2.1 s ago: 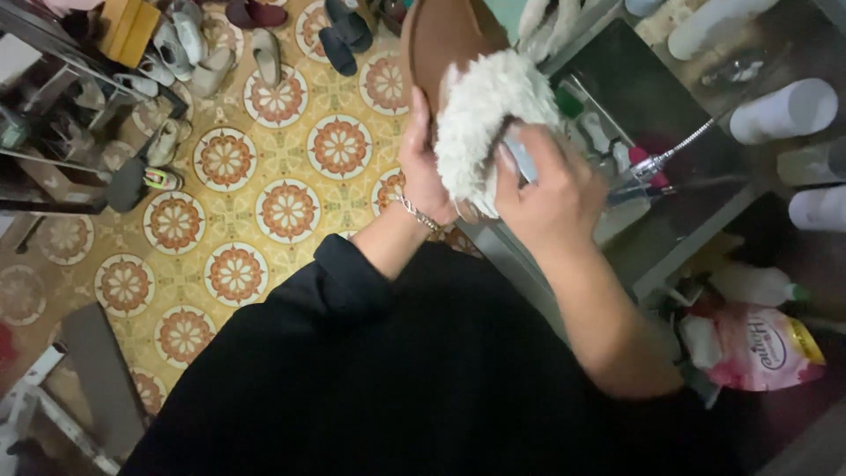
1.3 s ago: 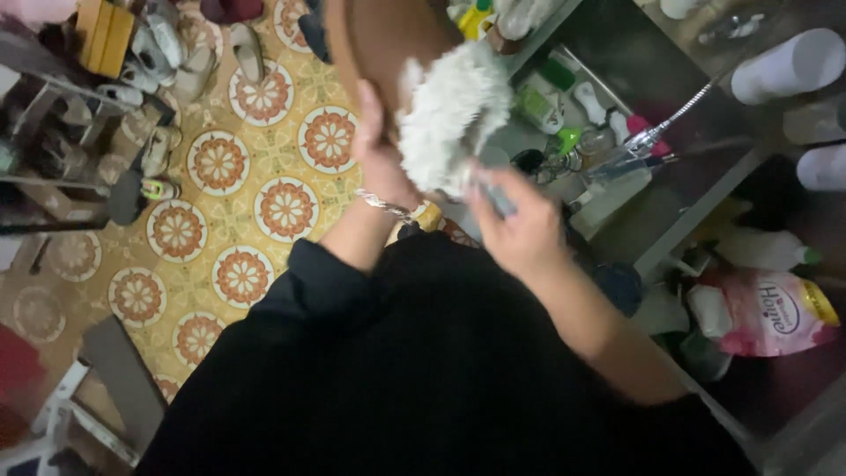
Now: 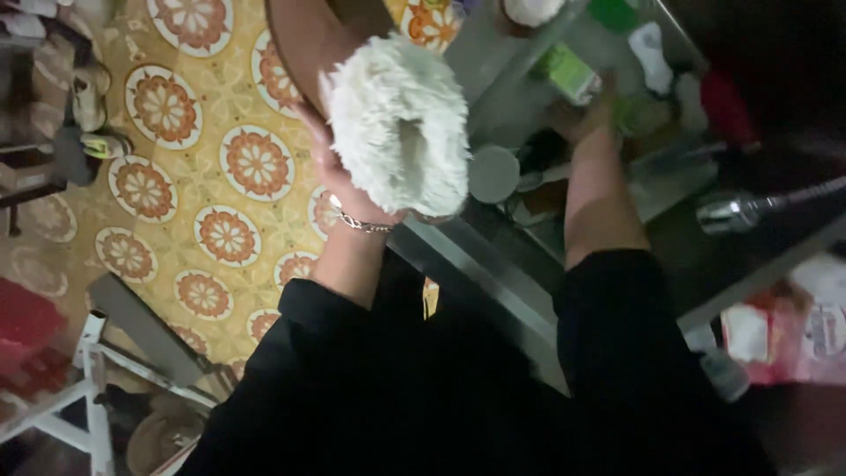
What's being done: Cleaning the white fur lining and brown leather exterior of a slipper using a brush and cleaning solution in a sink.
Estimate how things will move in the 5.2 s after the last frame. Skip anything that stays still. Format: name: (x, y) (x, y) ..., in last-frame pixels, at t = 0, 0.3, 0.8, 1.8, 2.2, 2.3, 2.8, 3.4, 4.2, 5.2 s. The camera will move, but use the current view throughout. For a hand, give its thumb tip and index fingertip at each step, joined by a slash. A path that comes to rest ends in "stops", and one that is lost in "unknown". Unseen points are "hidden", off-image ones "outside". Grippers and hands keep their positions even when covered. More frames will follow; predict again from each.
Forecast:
brown slipper with white fur lining: (373, 95) (376, 87) (375, 97) (418, 163) (531, 180) (563, 181) (623, 210) (641, 179) (470, 163) (590, 264)
white scrub brush with grey handle: (542, 177) (542, 177) (542, 177) (542, 177) (542, 177) (542, 177) hidden hidden (530, 172) (616, 372)
spray bottle with green nozzle: (576, 77) (585, 88) (551, 295) (593, 128) (620, 106) stops
left hand: (330, 113)/(377, 70) (306, 101)/(366, 52) (290, 109)/(352, 72) (378, 172)/(390, 178) (510, 195)/(506, 191) (545, 184)/(542, 176) (630, 199)/(569, 183) (659, 175)/(602, 154) (420, 145)/(456, 127) (466, 237)/(590, 175)
right hand: (558, 98)/(576, 79) (612, 95)/(615, 83) (507, 281)/(551, 246) (586, 161)/(627, 122) (705, 115)/(725, 95) (732, 102)/(746, 88) (777, 181)/(771, 174) (725, 212)/(725, 201) (551, 159)/(553, 169) (589, 421)/(603, 393)

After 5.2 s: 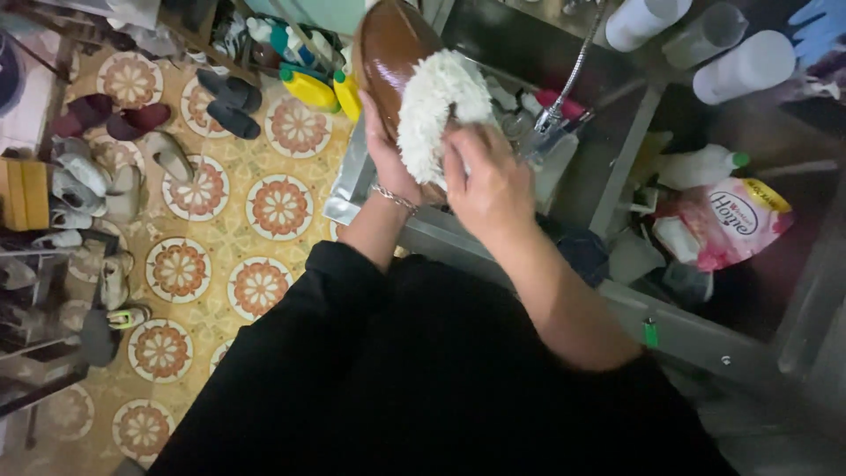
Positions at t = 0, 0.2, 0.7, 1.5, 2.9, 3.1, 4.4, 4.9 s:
brown slipper with white fur lining: (420, 95) (401, 93) (419, 102) (389, 68) (392, 99) (378, 96) (383, 136) (330, 137)
white scrub brush with grey handle: (459, 139) (475, 187) (459, 184) (464, 198) (459, 200) (431, 203) (403, 194) (339, 241)
left hand: (359, 89)/(399, 59) (344, 93)/(402, 57) (354, 97)/(409, 64) (345, 56)/(395, 37) (334, 84)/(373, 63) (315, 95)/(362, 55) (313, 117)/(350, 87) (265, 124)/(320, 93)
right hand: (447, 150)/(452, 142) (466, 162)/(464, 150) (454, 149)/(454, 147) (454, 169)/(453, 170) (454, 171)/(458, 168) (441, 195)/(443, 184) (435, 172)/(441, 171) (406, 221)/(412, 216)

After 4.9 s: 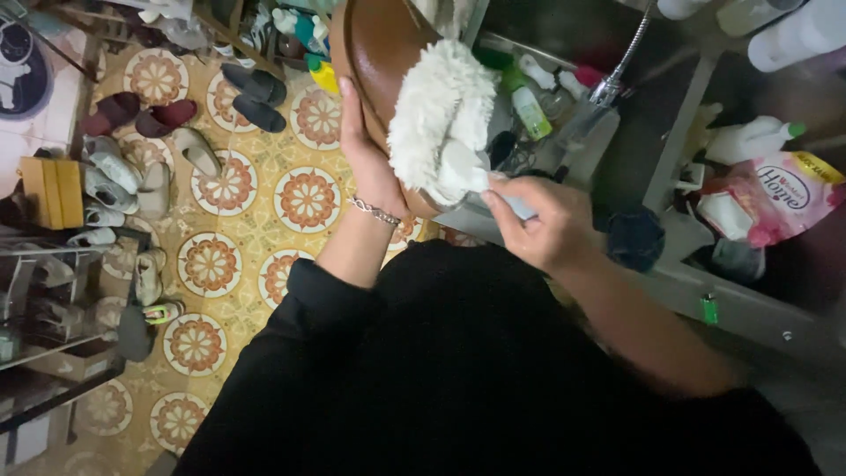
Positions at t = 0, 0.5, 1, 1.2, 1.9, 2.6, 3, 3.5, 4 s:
brown slipper with white fur lining: (415, 100) (437, 147) (402, 146) (401, 147) (518, 228) (593, 141) (609, 133) (600, 134) (620, 131)
white scrub brush with grey handle: (486, 185) (496, 173) (506, 157) (457, 206) (610, 168) (663, 156) (686, 151) (670, 145) (685, 148)
left hand: (357, 85)/(403, 56) (369, 124)/(434, 98) (337, 125)/(396, 97) (344, 106)/(405, 96) (529, 166)/(534, 194) (544, 123)/(540, 135) (581, 122)/(577, 125) (574, 95)/(575, 122) (575, 119)/(583, 112)
right hand: (489, 188)/(495, 182) (478, 171)/(483, 173) (504, 187)/(513, 183) (463, 220)/(471, 219) (587, 185)/(583, 195) (600, 154)/(645, 144) (617, 150)/(667, 136) (629, 147)/(660, 142) (645, 149)/(677, 142)

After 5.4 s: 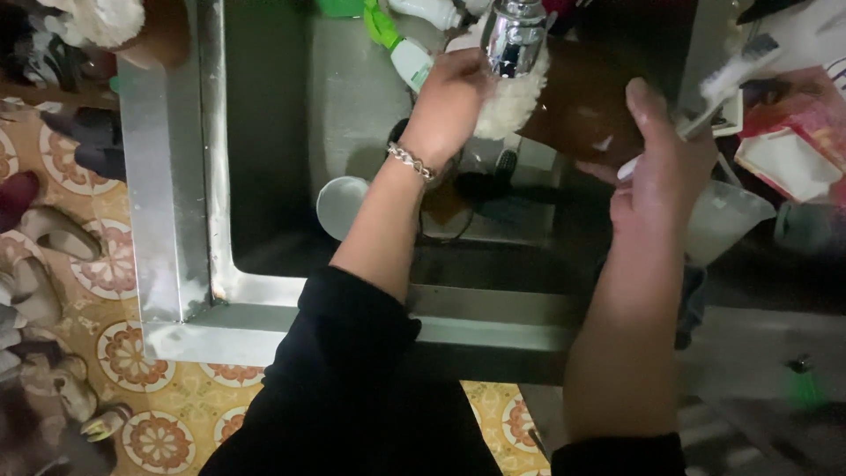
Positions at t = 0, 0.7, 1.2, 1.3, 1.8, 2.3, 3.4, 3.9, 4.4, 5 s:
brown slipper with white fur lining: (562, 95) (470, 95) (539, 118) (510, 120) (540, 107) (568, 104) (568, 103) (567, 104) (583, 97) (571, 102)
white scrub brush with grey handle: (707, 100) (606, 85) (652, 94) (612, 100) (658, 102) (681, 114) (689, 105) (694, 98) (648, 137) (635, 98)
left hand: (487, 78)/(496, 88) (437, 13)/(425, 80) (468, 85)/(475, 104) (435, 92)/(448, 91) (468, 56)/(480, 91) (496, 84)/(485, 105) (492, 96)/(495, 93) (539, 70)/(528, 95) (574, 128)/(557, 127) (574, 128)/(571, 105)
right hand: (641, 95)/(683, 94) (547, 115)/(554, 95) (570, 132)/(611, 101) (544, 134)/(553, 122) (597, 94)/(601, 87) (655, 87)/(676, 76) (647, 88)/(683, 69) (666, 88)/(690, 71) (698, 90)/(687, 79) (598, 86)/(592, 74)

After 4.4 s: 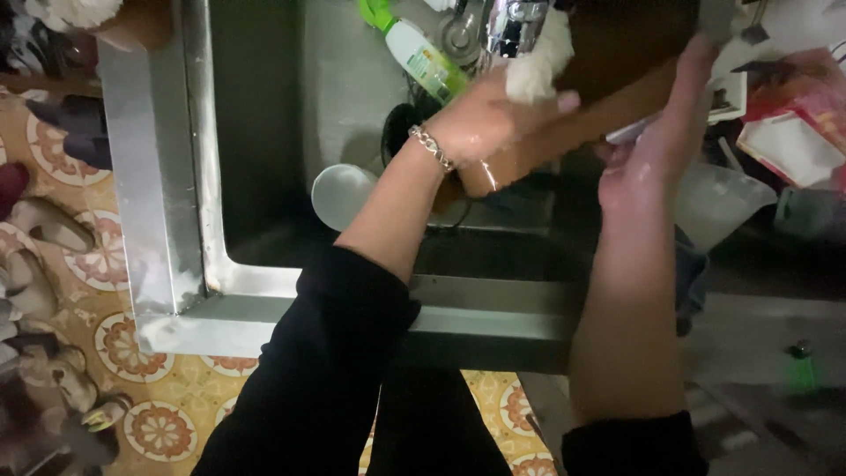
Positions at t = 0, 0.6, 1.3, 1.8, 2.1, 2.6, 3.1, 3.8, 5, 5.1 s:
brown slipper with white fur lining: (582, 79) (569, 84) (532, 103) (583, 70) (584, 66) (609, 68) (675, 77) (299, 234) (123, 47) outside
white scrub brush with grey handle: (648, 122) (635, 80) (577, 119) (642, 82) (654, 86) (700, 82) (730, 134) (638, 71) (424, 213) (266, 373)
left hand: (571, 112)/(554, 112) (571, 112)/(569, 88) (565, 98)/(549, 106) (576, 122)/(541, 90) (571, 95)/(525, 99) (541, 81)/(505, 114) (483, 102)/(494, 106) (128, 290)/(398, 205) unknown
right hand: (701, 70)/(689, 60) (597, 67)/(590, 55) (569, 84)/(557, 79) (625, 68)/(611, 52) (639, 72)/(627, 59) (598, 81)/(730, 76) (699, 122)/(750, 86) (449, 263)/(532, 45) (332, 228)/(360, 72) (161, 421)/(214, 299)

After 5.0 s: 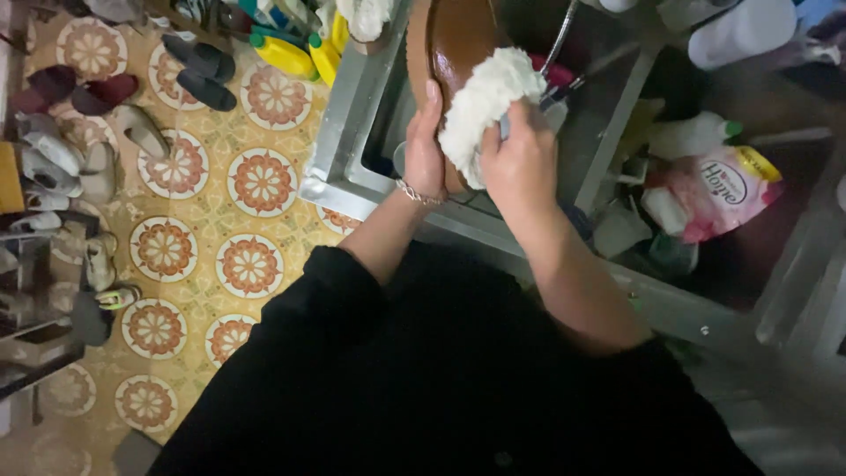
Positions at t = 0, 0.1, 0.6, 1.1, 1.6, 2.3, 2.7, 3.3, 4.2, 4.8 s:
brown slipper with white fur lining: (469, 86) (451, 76) (416, 57) (454, 78) (494, 113) (487, 84) (474, 69) (468, 70) (463, 65) (480, 84)
white scrub brush with grey handle: (505, 126) (481, 136) (451, 138) (459, 147) (525, 138) (513, 130) (503, 123) (511, 114) (504, 156) (518, 124)
left hand: (431, 81)/(461, 73) (405, 68)/(439, 57) (368, 47)/(414, 37) (418, 57)/(454, 73) (464, 82)/(485, 105) (437, 62)/(499, 60) (429, 61)/(478, 56) (427, 64)/(468, 51) (425, 63)/(456, 41) (436, 79)/(457, 52)
right hand: (490, 123)/(503, 101) (467, 137)/(473, 126) (451, 152)/(455, 140) (472, 156)/(488, 146) (508, 152)/(520, 147) (493, 117)/(497, 119) (484, 114)/(490, 108) (493, 111)/(495, 114) (487, 144)/(492, 136) (504, 118)/(511, 112)

